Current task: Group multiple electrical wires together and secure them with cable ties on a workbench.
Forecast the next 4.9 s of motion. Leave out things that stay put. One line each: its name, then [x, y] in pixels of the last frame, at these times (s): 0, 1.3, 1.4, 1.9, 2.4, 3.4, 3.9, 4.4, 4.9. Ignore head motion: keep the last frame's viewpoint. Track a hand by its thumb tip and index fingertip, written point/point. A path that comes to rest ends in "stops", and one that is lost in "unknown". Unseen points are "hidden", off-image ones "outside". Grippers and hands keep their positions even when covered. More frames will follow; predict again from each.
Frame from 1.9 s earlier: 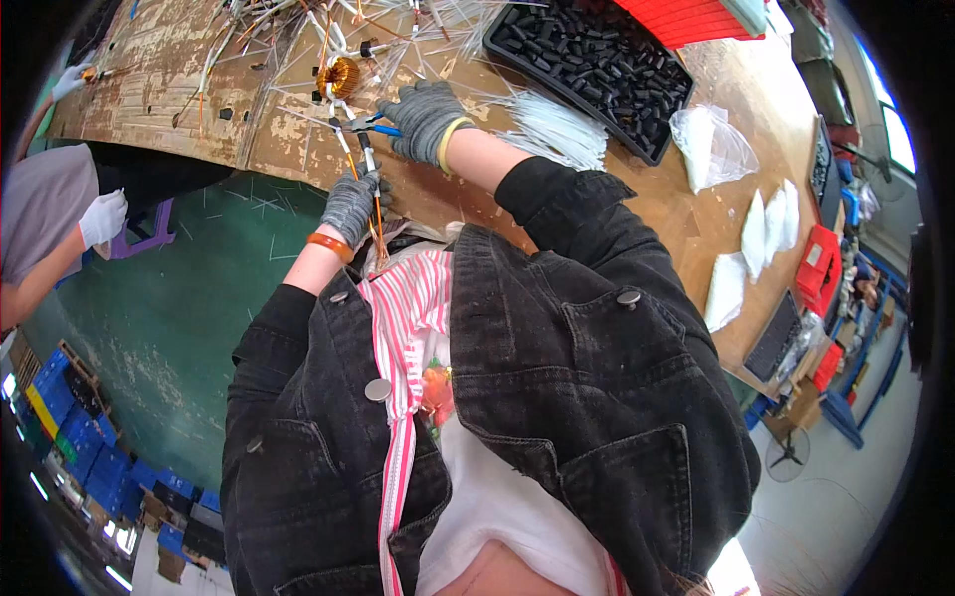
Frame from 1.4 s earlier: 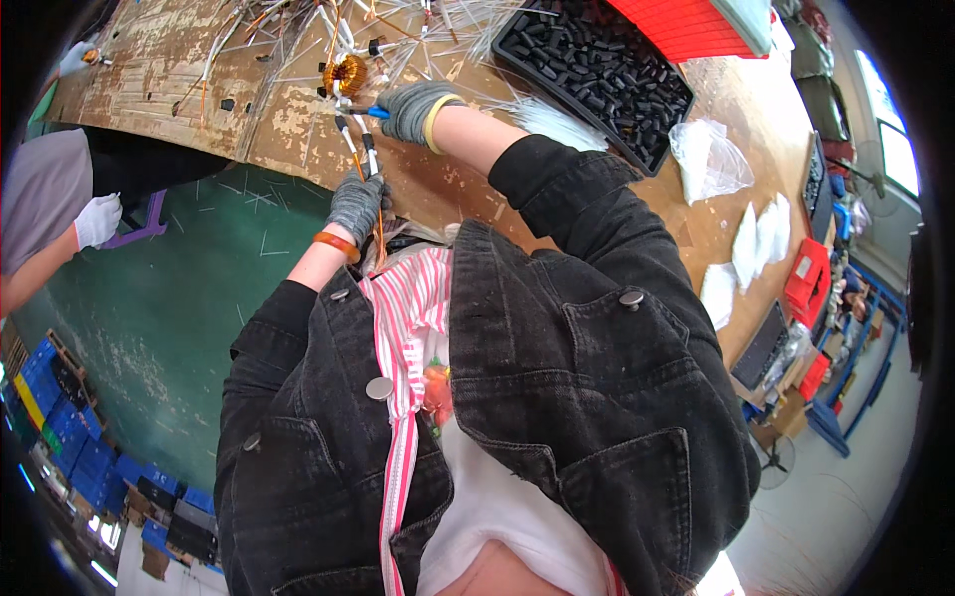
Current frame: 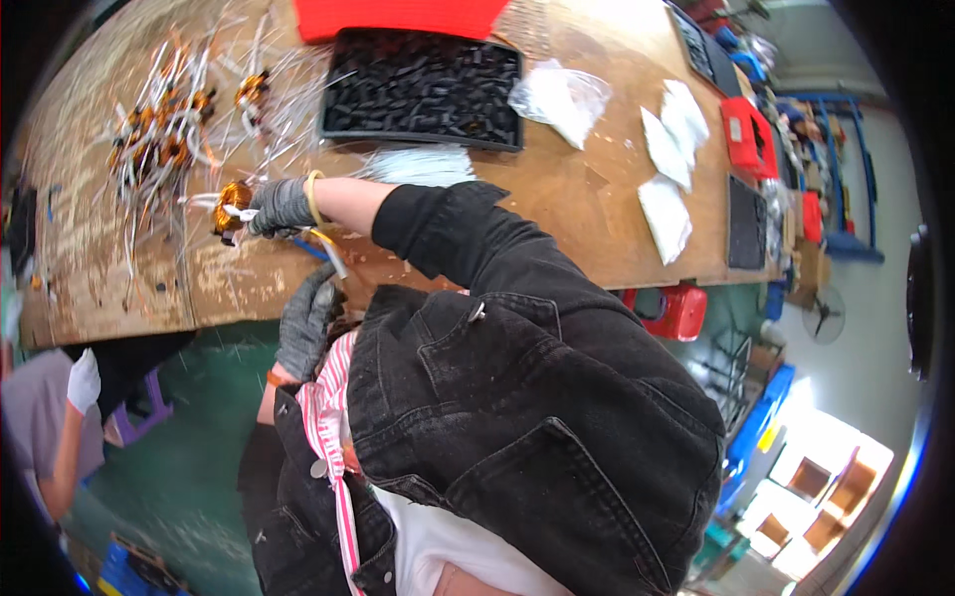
copper coil with black-banded white leads: [233, 206] [600, 78] stops
clear plastic bag of cable ties: [563, 100] [563, 100] [563, 100] [564, 83] [472, 61] [468, 70] stops
copper coil with white-sleeved leads: [251, 92] [251, 92] [251, 92] [251, 92] [251, 92] [258, 96] [222, 120] [301, 275] [296, 275]
left hand: [332, 288]/[334, 272] [362, 284]/[355, 280] [366, 284]/[360, 280] [364, 290]/[358, 285] [375, 286]/[365, 279] [270, 109]/[268, 118] [239, 161]/[229, 161] [288, 309]/[280, 307] [283, 288]/[275, 268]
right hand: [255, 235]/[260, 236] [590, 111]/[601, 95] [583, 125]/[591, 104] [565, 110]/[564, 110] [490, 88]/[497, 70] [478, 208]/[480, 204] [408, 186]/[411, 168] [365, 150]/[344, 154] [395, 194]/[380, 201]

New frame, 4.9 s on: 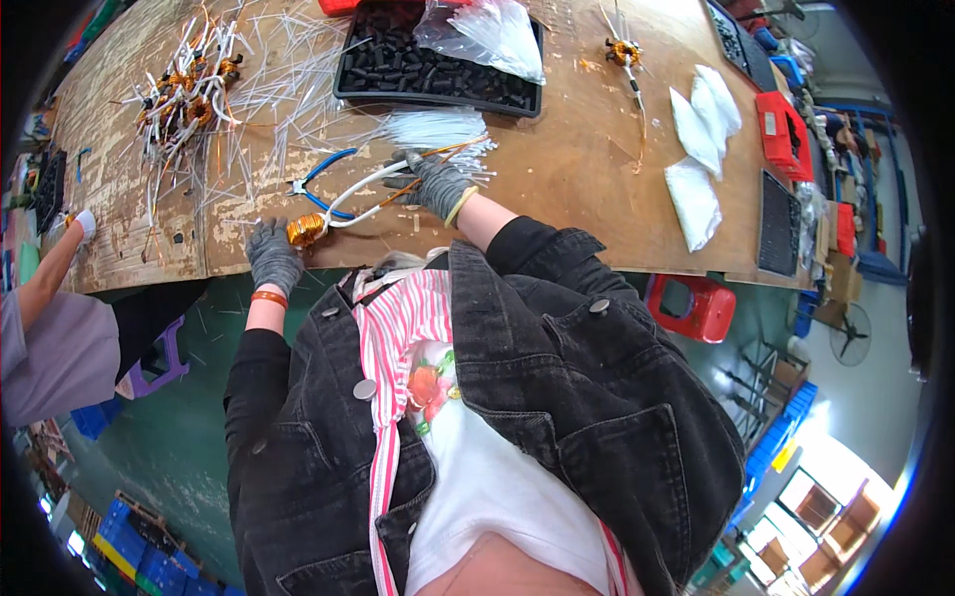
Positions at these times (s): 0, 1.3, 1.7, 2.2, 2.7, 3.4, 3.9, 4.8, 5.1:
left hand: [293, 244]/[288, 223] [342, 205]/[335, 206] [354, 211]/[345, 215] [346, 210]/[337, 213] [367, 211]/[366, 203] [371, 209]/[369, 203] [371, 211]/[367, 206] [364, 208]/[360, 205] [363, 208]/[358, 204]
right hand: [406, 153]/[392, 160] [453, 146]/[446, 157] [476, 126]/[468, 143] [493, 131]/[490, 116] [499, 152]/[498, 150] [460, 79]/[457, 59] [462, 84]/[459, 67] [532, 142]/[523, 153] [513, 146]/[499, 149]

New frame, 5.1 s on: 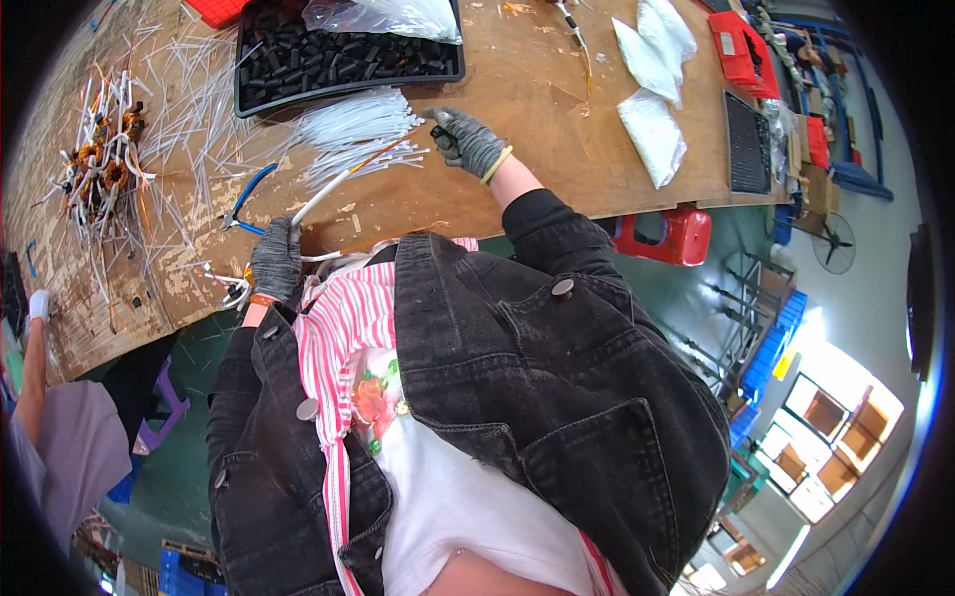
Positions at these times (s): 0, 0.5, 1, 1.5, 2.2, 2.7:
handful of small black sleeves: [439, 133] [423, 133] [439, 120] [425, 120] [415, 122] [391, 129]
right hand: [438, 116]/[424, 122] [427, 137]/[422, 131] [445, 106]/[437, 117] [433, 105]/[426, 118] [423, 107]/[414, 118] [400, 113]/[398, 125]

